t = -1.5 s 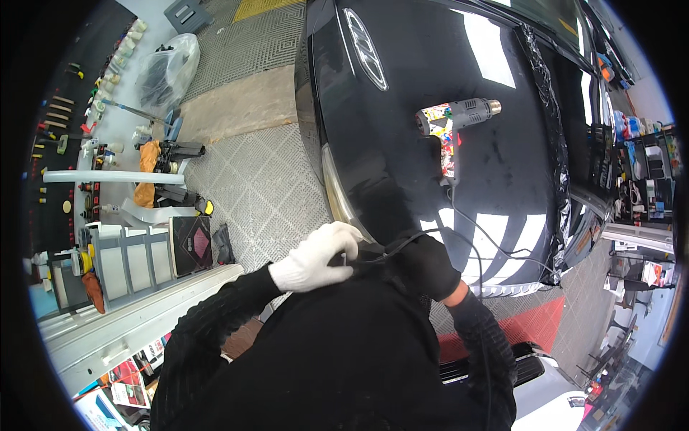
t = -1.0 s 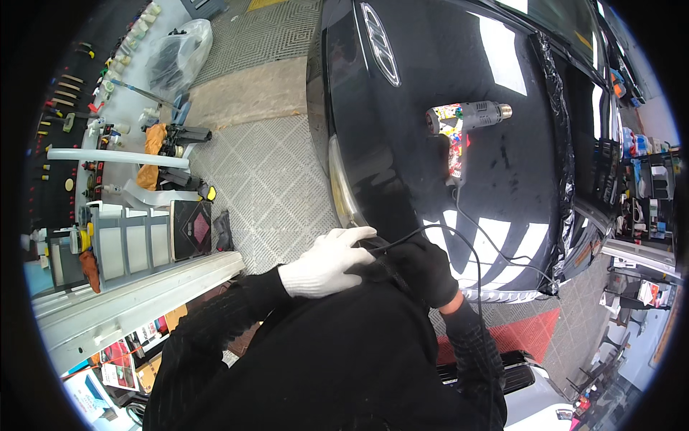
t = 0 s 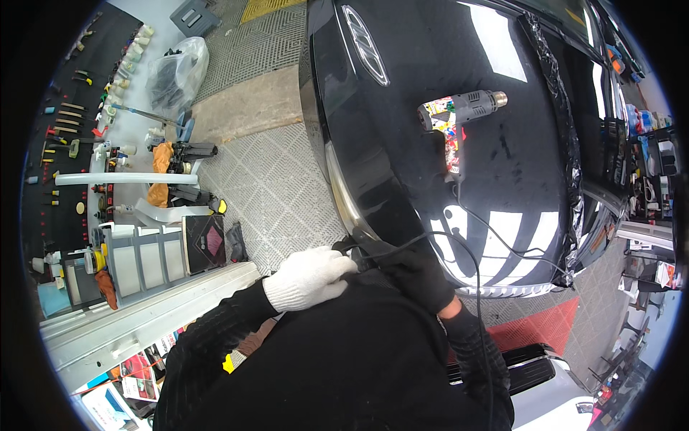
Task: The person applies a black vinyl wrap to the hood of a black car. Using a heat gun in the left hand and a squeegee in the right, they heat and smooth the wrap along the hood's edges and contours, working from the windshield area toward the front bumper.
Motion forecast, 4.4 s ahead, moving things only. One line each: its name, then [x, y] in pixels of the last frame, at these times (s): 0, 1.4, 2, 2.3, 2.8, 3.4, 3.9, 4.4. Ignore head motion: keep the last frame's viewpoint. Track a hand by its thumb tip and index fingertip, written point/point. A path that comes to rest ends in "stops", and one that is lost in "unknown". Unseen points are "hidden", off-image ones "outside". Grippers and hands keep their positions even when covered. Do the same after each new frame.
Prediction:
left hand: [342, 282]/[351, 271] [360, 245]/[365, 242] [385, 257]/[382, 250] [388, 254]/[387, 248] [381, 249]/[383, 244] [342, 258]/[348, 251] [337, 280]/[331, 278] [340, 273]/[334, 278]
right hand: [387, 269]/[383, 259] [376, 244]/[376, 240] [395, 249]/[396, 240] [402, 266]/[404, 249] [394, 271]/[394, 256] [390, 253]/[386, 246] [342, 262]/[342, 261] [342, 266]/[341, 262]

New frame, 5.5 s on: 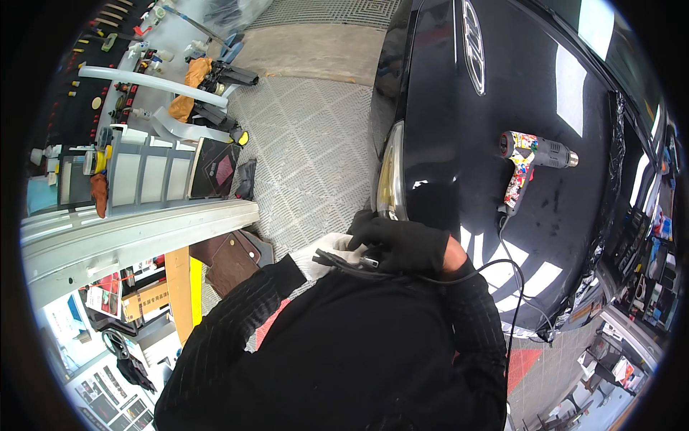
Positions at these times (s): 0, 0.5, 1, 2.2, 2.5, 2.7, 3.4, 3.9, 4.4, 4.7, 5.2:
right hand: [375, 262]/[354, 246] [365, 262]/[367, 256] [367, 263]/[370, 249] [369, 251]/[368, 253] [372, 255]/[377, 251] [368, 256]/[369, 251] [374, 260]/[372, 252] [369, 258]/[375, 251] [360, 245]/[366, 239] [373, 248]/[369, 246] [376, 253]/[376, 250]

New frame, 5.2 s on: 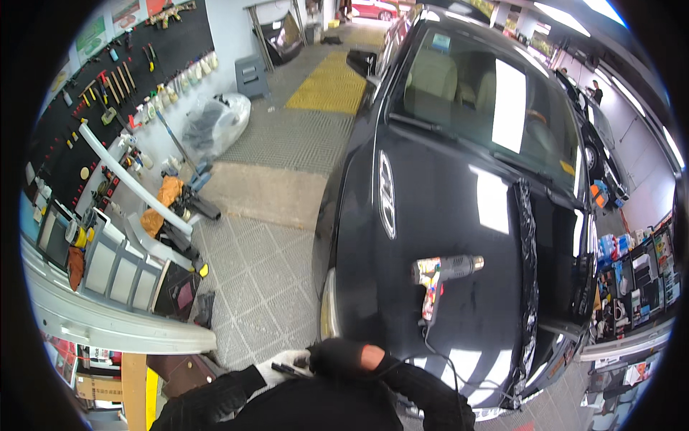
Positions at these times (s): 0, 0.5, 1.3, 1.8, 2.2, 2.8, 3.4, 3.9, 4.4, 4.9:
sticker-covered gray heat gun: [440, 272] [440, 272] [440, 272] [440, 272] [437, 269] [435, 273] [427, 295] [451, 287] [449, 287] [460, 286]
black vinyl wrap with bunched edge: [531, 278] [531, 278] [531, 278] [531, 278] [531, 278] [531, 278] [531, 278] [528, 286] [540, 275] [534, 263]
left hand: [313, 374]/[316, 369] [308, 382]/[306, 376] [304, 376]/[302, 374] [331, 279]/[336, 277] [418, 304]/[409, 306] [426, 298]/[436, 293] [412, 314]/[418, 308] [443, 311]/[444, 302] [437, 314]/[441, 311] [448, 318]/[448, 317]
right hand: [320, 371]/[320, 369] [322, 376]/[319, 374] [318, 366]/[315, 361] [464, 381]/[469, 379] [411, 303]/[436, 291] [408, 337]/[439, 323] [490, 340]/[507, 336] [507, 284]/[532, 277] [526, 282]/[535, 280] [518, 266]/[530, 268]

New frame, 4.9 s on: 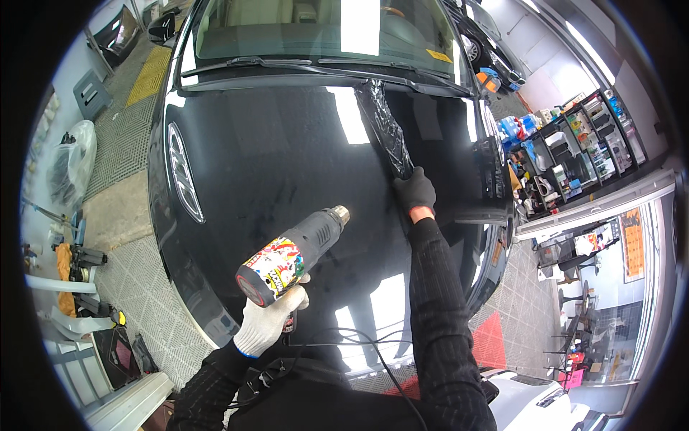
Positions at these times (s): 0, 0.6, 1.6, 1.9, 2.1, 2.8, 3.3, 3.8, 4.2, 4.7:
sticker-covered gray heat gun: [290, 256] [292, 261] [290, 267] [284, 276] [294, 283] [313, 286] [322, 291] [324, 284] [330, 285] [342, 287]
black vinyl wrap with bunched edge: [407, 177] [419, 196] [423, 213] [410, 207] [404, 204] [408, 206] [399, 200] [406, 204] [410, 203] [405, 194]
left hand: [300, 296]/[302, 292] [298, 295]/[301, 290] [299, 301]/[300, 297] [294, 304]/[294, 295] [304, 308]/[302, 298] [324, 311]/[323, 311] [332, 312]/[329, 305] [334, 308]/[333, 300] [343, 311]/[340, 307] [353, 314]/[350, 315]
right hand: [395, 180]/[414, 176] [408, 208]/[428, 188] [415, 216]/[430, 215] [400, 210]/[413, 208] [392, 207]/[405, 205] [392, 208]/[406, 205] [382, 204]/[394, 202] [391, 205]/[404, 205] [393, 203]/[412, 202] [395, 197]/[404, 197]

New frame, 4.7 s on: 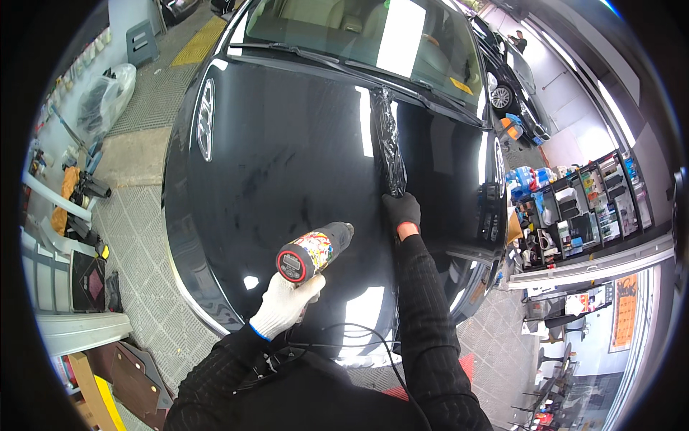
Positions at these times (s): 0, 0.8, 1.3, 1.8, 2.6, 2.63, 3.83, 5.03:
sticker-covered gray heat gun: [314, 251] [322, 258] [322, 258] [319, 260] [317, 267] [317, 268] [317, 271] [308, 270]
black vinyl wrap with bunched edge: [398, 194] [405, 196] [406, 196] [405, 204] [407, 212] [407, 212] [415, 211] [415, 233]
left hand: [319, 282]/[316, 284] [328, 288]/[324, 291] [329, 289]/[325, 291] [328, 289]/[324, 291] [326, 298]/[322, 301] [326, 299]/[322, 301] [326, 302]/[323, 302] [317, 302]/[316, 305]
right hand: [390, 197]/[399, 201] [392, 204]/[394, 205] [393, 206]/[393, 204] [395, 213]/[410, 208] [396, 214]/[402, 224] [397, 213]/[403, 224] [402, 211]/[415, 215] [408, 249]/[415, 253]

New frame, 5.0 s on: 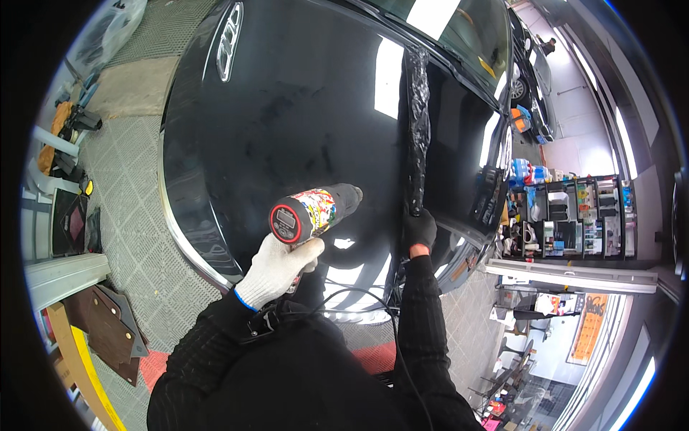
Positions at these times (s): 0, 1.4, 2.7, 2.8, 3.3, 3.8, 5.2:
sticker-covered gray heat gun: [313, 211] [312, 234] [313, 227] [313, 228] [311, 248] stops
black vinyl wrap with bunched edge: [417, 194] [418, 191] [417, 206] [414, 209] [411, 207] [414, 206] [415, 198]
left hand: [318, 247]/[316, 250] [321, 269]/[318, 267] [316, 261]/[313, 264] [316, 261]/[313, 264] [316, 285]/[311, 283] [313, 295]/[311, 289] [313, 287]/[310, 285]
right hand: [407, 209]/[413, 214] [411, 207]/[415, 207] [404, 226]/[413, 227] [401, 229]/[408, 229] [402, 227]/[406, 226] [407, 225]/[408, 224] [403, 212]/[408, 212]

